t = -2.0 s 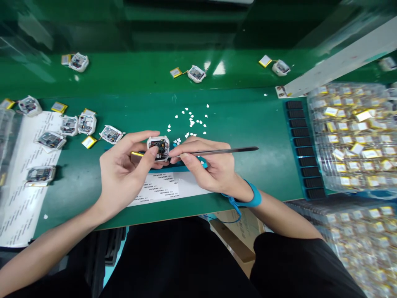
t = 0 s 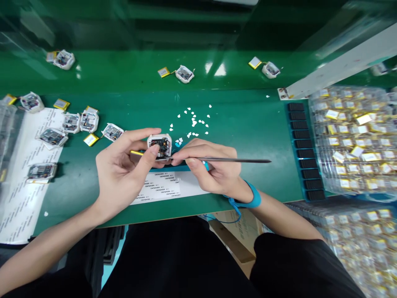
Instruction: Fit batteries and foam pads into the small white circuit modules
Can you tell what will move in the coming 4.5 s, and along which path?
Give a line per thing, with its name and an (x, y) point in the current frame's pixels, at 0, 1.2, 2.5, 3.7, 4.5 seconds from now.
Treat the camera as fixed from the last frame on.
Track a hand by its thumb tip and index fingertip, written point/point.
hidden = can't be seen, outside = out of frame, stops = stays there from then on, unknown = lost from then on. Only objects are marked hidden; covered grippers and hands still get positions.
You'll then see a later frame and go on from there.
metal tweezers: (222, 160) (212, 172) hidden (181, 182) (188, 169)
white circuit module with battery: (159, 147) (51, 61) stops
white circuit module with battery: (65, 60) (49, 54) (112, 104) stops
white circuit module with battery: (184, 74) (184, 74) (172, 99) (158, 160) (161, 163)
left hand: (161, 147)/(161, 131) (53, 45)/(35, 33) (181, 94)/(166, 92) (160, 154)/(170, 151) (167, 155)/(171, 157)
right hand: (186, 162)/(172, 161) (182, 173)/(168, 166) (212, 149)/(199, 144) (177, 161)/(169, 160) (194, 144)/(176, 138)

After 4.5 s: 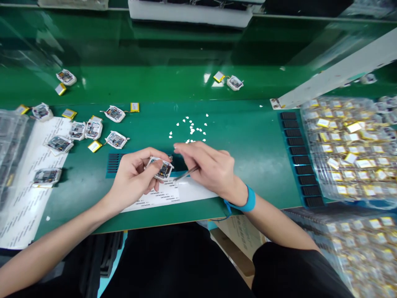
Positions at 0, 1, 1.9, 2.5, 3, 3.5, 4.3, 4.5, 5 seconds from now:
metal tweezers: (185, 175) (170, 188) (191, 163) (198, 151) (184, 160) (190, 147) (201, 139) stops
white circuit module with battery: (160, 168) (162, 167) (170, 170) (169, 188) (170, 185) (173, 178) (178, 165) stops
left hand: (166, 160)/(169, 163) (165, 165)/(161, 166) (170, 173)/(166, 168) (163, 193)/(166, 193) (164, 188)/(164, 191) unknown
right hand: (191, 150)/(174, 145) (178, 166)/(165, 158) (171, 164)/(174, 167) (182, 153)/(193, 175) (171, 164)/(182, 182) (179, 139)/(182, 158) (189, 134)/(186, 150) stops

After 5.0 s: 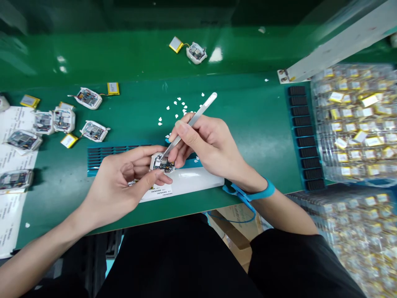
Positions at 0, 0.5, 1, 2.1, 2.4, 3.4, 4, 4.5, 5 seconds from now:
metal tweezers: (189, 126) (190, 128) (225, 116) (179, 150) (184, 164) (187, 190) (185, 189) (184, 192) (191, 183)
white circuit module with battery: (162, 163) (159, 165) (142, 143) (148, 171) (144, 163) (130, 135) (137, 140) (140, 142) (138, 138)
left hand: (165, 171)/(168, 150) (160, 167)/(164, 154) (146, 145)/(150, 132) (151, 175)/(153, 171) (154, 168)/(157, 170) (133, 135)/(120, 141) (141, 143)/(126, 150) (144, 145)/(132, 148) (139, 140)/(135, 122)
right hand: (173, 122)/(173, 141) (172, 130)/(171, 144) (198, 124)/(187, 138) (167, 156)/(164, 154) (173, 150)/(164, 153) (160, 172)/(151, 164) (158, 174)/(150, 167) (157, 174)/(151, 169) (161, 171)/(152, 165)

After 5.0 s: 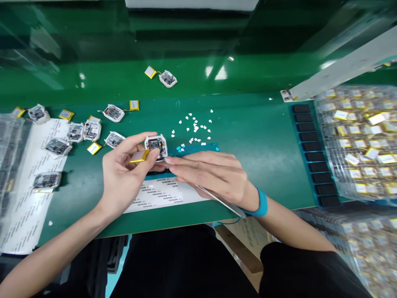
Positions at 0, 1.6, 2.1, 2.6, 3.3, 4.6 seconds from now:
metal tweezers: (206, 190) (193, 204) (180, 192) (191, 199) (198, 200) (182, 180)
white circuit module with battery: (156, 148) (43, 77) stops
white circuit module with battery: (167, 79) (167, 79) (167, 79) (167, 79) (130, 86) (165, 165)
right hand: (177, 178)/(171, 172) (176, 190)/(166, 180) (172, 181)/(156, 170) (176, 185)/(167, 175) (176, 185)/(169, 180) (181, 165)/(176, 166)

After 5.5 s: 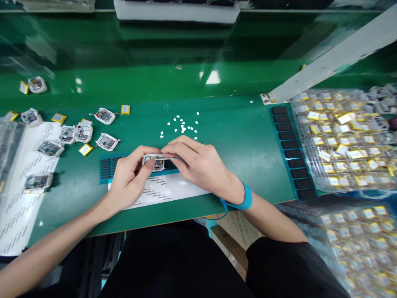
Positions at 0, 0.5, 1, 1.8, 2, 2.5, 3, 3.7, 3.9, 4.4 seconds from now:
metal tweezers: (169, 157) (171, 152) (166, 175) (175, 158) (175, 155) (192, 143) (175, 161) (177, 152) (186, 145) (187, 145)
white circuit module with battery: (154, 162) (152, 161) (150, 162) (152, 171) (153, 172) (141, 157) (153, 181) (150, 182) (157, 177) (165, 179)
left hand: (155, 158)/(160, 159) (154, 156)/(160, 154) (154, 158)/(151, 154) (153, 168)/(148, 169) (156, 169)/(151, 168) (146, 154)/(150, 150) (162, 184)/(165, 186) (160, 183)/(161, 187) (162, 181)/(168, 177) (166, 190)/(181, 174)
right hand: (170, 154)/(162, 152) (179, 146)/(167, 140) (175, 155)/(162, 152) (160, 162)/(154, 157) (156, 164)/(155, 165) (190, 131)/(176, 158) (162, 156)/(171, 176) (163, 152)/(170, 163) (176, 141)/(176, 154) (175, 144)/(176, 155)

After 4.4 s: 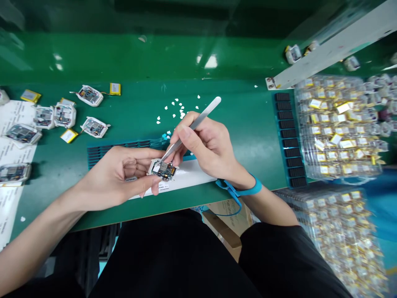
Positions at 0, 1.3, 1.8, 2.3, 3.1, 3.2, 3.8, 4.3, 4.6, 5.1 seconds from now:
metal tweezers: (190, 129) (231, 136) (175, 145) (177, 162) (199, 154) (193, 158) (171, 166) (172, 173) stops
white circuit module with battery: (163, 170) (155, 162) (145, 150) (155, 168) (112, 108) (125, 114) (126, 127) (130, 130) (132, 132) (135, 128)
left hand: (164, 182)/(182, 164) (154, 161)/(165, 149) (139, 150)/(152, 145) (151, 169)/(155, 170) (112, 113)/(116, 117) (124, 116)/(127, 122) (133, 130)/(119, 136) (135, 132)/(120, 140) (139, 133)/(121, 141) (140, 130)/(131, 129)
right hand: (177, 127)/(176, 142) (206, 135)/(184, 145) (165, 152)/(161, 152) (175, 151)/(166, 160) (177, 137)/(163, 134) (172, 143)/(160, 139) (159, 154)/(148, 150) (155, 159)/(146, 156) stops

